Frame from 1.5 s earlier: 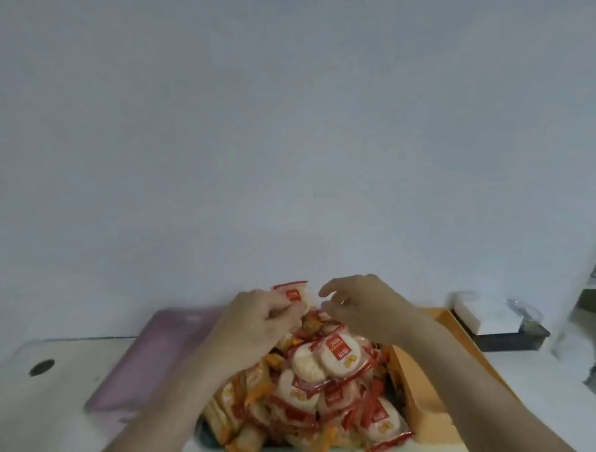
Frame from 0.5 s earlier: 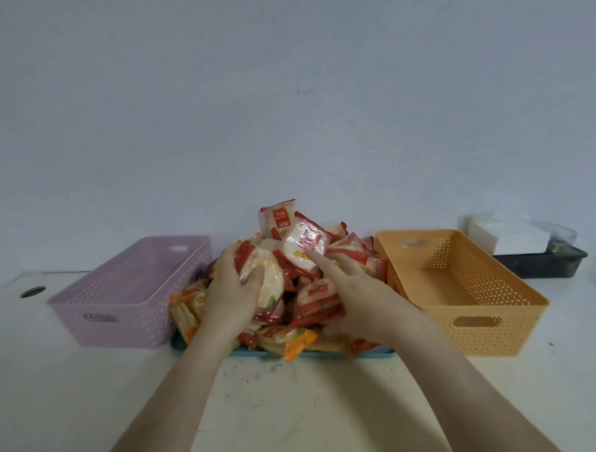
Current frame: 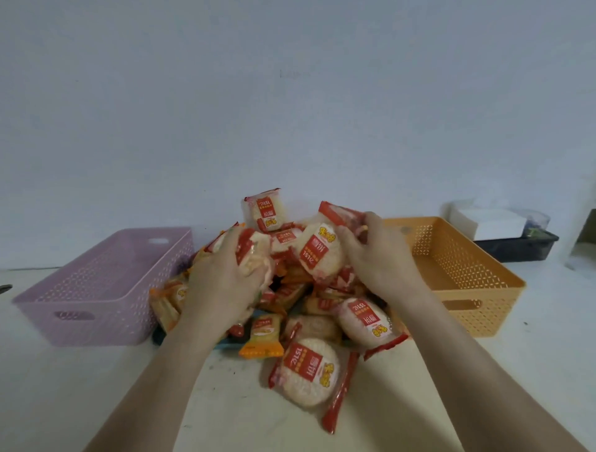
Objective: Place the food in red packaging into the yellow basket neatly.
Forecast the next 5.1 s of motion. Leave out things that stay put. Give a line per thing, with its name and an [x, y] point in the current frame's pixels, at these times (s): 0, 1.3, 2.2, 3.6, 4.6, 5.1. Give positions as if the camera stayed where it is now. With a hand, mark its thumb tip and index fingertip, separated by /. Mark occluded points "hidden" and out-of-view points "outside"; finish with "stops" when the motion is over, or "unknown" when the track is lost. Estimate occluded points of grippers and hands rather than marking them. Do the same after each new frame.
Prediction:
red rice cracker packet: [251, 256] [324, 374] hidden hidden hidden hidden
bunch of red cracker packets: [324, 247] [351, 285] [400, 243] stops
red rice cracker packet: hidden [234, 246] [234, 246] [215, 212] hidden hidden
red rice cracker packet: hidden [287, 244] [287, 244] [246, 236] hidden hidden
left hand: [268, 261]/[248, 219] [340, 373]/[327, 273] [321, 295]/[330, 287] [224, 234]/[215, 211] [316, 277]/[330, 226] [316, 249]/[321, 223]
right hand: [338, 220]/[349, 232] [350, 274]/[358, 249] [374, 273]/[360, 252] [245, 227]/[245, 222] [344, 277]/[327, 238] [338, 255]/[338, 228]

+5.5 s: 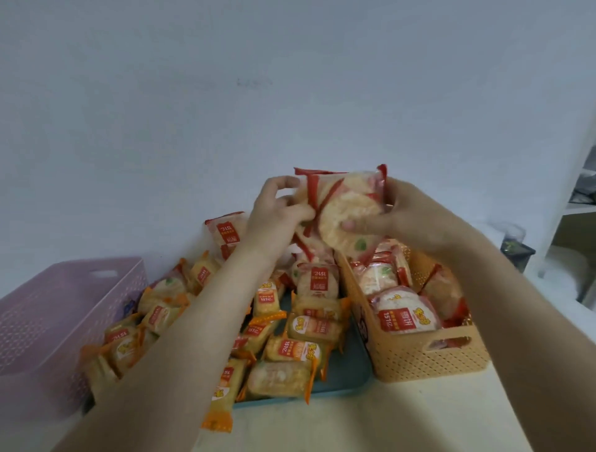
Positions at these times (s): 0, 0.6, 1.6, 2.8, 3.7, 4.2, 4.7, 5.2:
yellow plastic basket: [417, 317] [417, 317] [417, 317] [368, 339] [386, 355] [386, 355] [386, 355] [371, 377]
stack of red cracker packets: [345, 212] [380, 267] [367, 299] [380, 314] [373, 349] [382, 359] hidden hidden
red rice cracker packet: [444, 294] hidden [402, 327] [395, 328] hidden hidden hidden hidden
red rice cracker packet: hidden hidden hidden [439, 349] [439, 349] [439, 349] [425, 365] [373, 394]
left hand: [313, 213]/[304, 185] [380, 301]/[360, 260] [354, 330]/[347, 320] [358, 358]/[384, 310] [395, 351]/[358, 320] [366, 342]/[362, 348] [427, 392]/[384, 372] [400, 438]/[365, 384]
right hand: [343, 229]/[345, 198] [395, 286]/[388, 245] [412, 325]/[389, 273] [415, 347]/[395, 289] [401, 346]/[384, 345] [441, 348]/[410, 321] [424, 297]/[417, 304] [423, 329]/[405, 331]

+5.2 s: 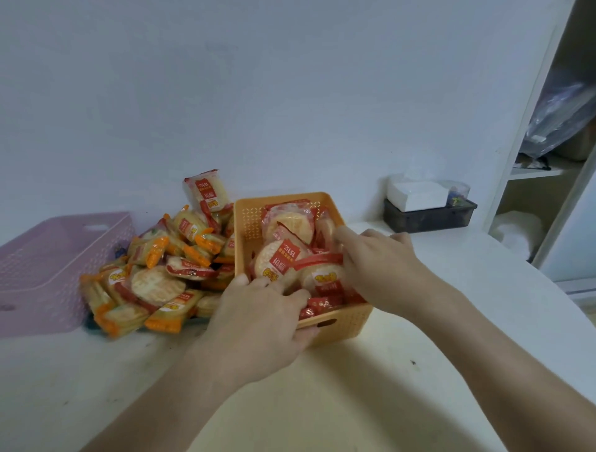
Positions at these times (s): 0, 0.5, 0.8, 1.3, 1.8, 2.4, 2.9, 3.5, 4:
red rice cracker packet: [279, 260] [270, 263] [252, 256] [266, 262] [272, 264] [278, 279] hidden hidden hidden
red rice cracker packet: [289, 223] [289, 223] [289, 223] [289, 223] [289, 223] [289, 223] [289, 223] [289, 223] [297, 234]
left hand: [323, 321]/[307, 293] [330, 322]/[293, 293] [311, 278]/[293, 312] [311, 290]/[297, 301] [293, 269]/[284, 254] [285, 280]/[287, 272] [294, 289]/[286, 299] [277, 244]/[289, 248] [287, 257]/[293, 231]
right hand: [348, 246]/[334, 249] [329, 284]/[329, 284] [309, 264]/[328, 290] [310, 254]/[299, 249] [299, 277]/[318, 285] [316, 258]/[309, 270] [293, 256]/[284, 234] [325, 243]/[301, 233] [309, 257]/[305, 264]

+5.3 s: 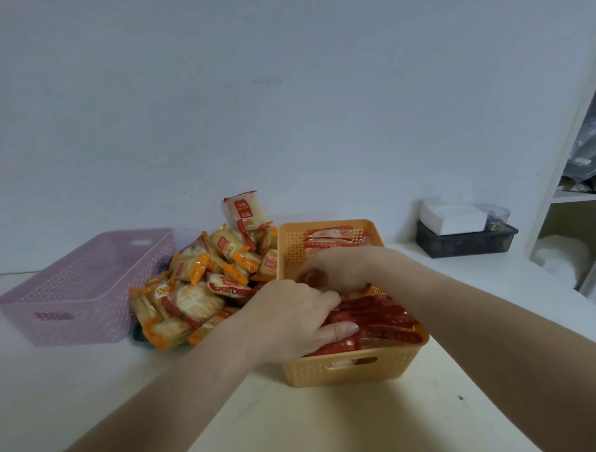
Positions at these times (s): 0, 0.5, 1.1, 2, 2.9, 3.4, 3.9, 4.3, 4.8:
yellow plastic basket: [345, 308] [345, 308] [345, 308] [345, 308] [311, 342] [322, 334] stops
left hand: [360, 323]/[338, 310] [354, 317]/[335, 296] [329, 284]/[325, 291] [323, 262]/[325, 262] [287, 296]/[287, 286] [313, 306]/[313, 281] [283, 264]/[286, 254] [272, 274]/[284, 260] [254, 212]/[230, 193]
right hand: [319, 292]/[289, 285] [315, 263]/[317, 255] [340, 275]/[335, 256] [336, 269]/[332, 242] [320, 257]/[313, 242] [324, 304]/[295, 278] [305, 261]/[306, 247] [283, 270]/[267, 259] [320, 226]/[344, 208]

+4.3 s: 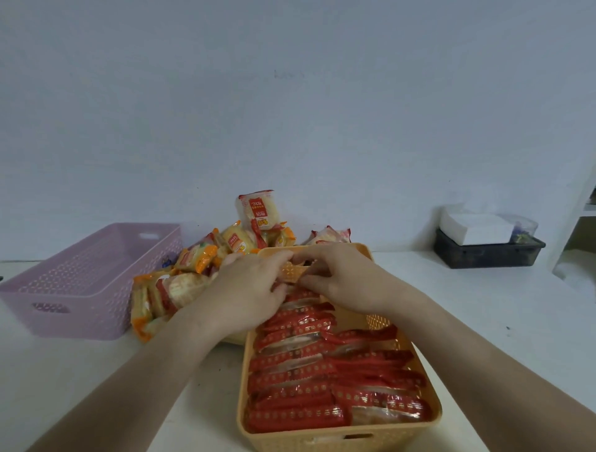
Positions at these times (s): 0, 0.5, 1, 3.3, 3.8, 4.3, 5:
red rice cracker packet: [259, 210] [261, 206] [293, 211] hidden hidden hidden hidden
red rice cracker packet: [329, 237] [329, 237] [326, 235] [359, 314] stops
left hand: [289, 279]/[302, 264] [270, 211]/[246, 191] [295, 215]/[286, 203] [286, 258]/[308, 234] [316, 285]/[314, 279] [309, 274]/[297, 282] [258, 267]/[269, 266]
right hand: [301, 275]/[284, 263] [338, 230]/[362, 212] [323, 255]/[334, 223] [318, 270]/[309, 248] [315, 276]/[311, 273] [304, 284]/[292, 267] [283, 271]/[290, 267]

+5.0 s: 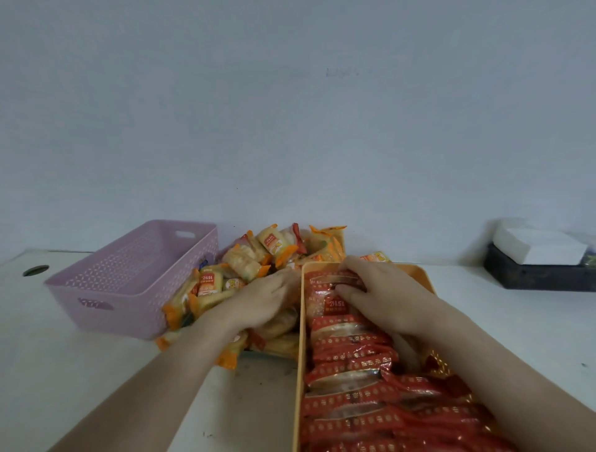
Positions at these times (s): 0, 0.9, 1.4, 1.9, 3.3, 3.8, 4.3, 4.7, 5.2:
red rice cracker packet: hidden [263, 253] [262, 265] [296, 212] [332, 333] [344, 323] [459, 273] [454, 294] [425, 331]
red rice cracker packet: hidden hidden [294, 259] [355, 239] [459, 311] [417, 365] [475, 407] stops
left hand: [302, 276]/[311, 274] [277, 269]/[267, 249] [276, 278]/[277, 271] [323, 219]/[308, 206] [381, 349]/[385, 342] [394, 331]/[382, 310] [399, 252]/[410, 271] [459, 368]/[419, 369] [398, 334]/[396, 331]

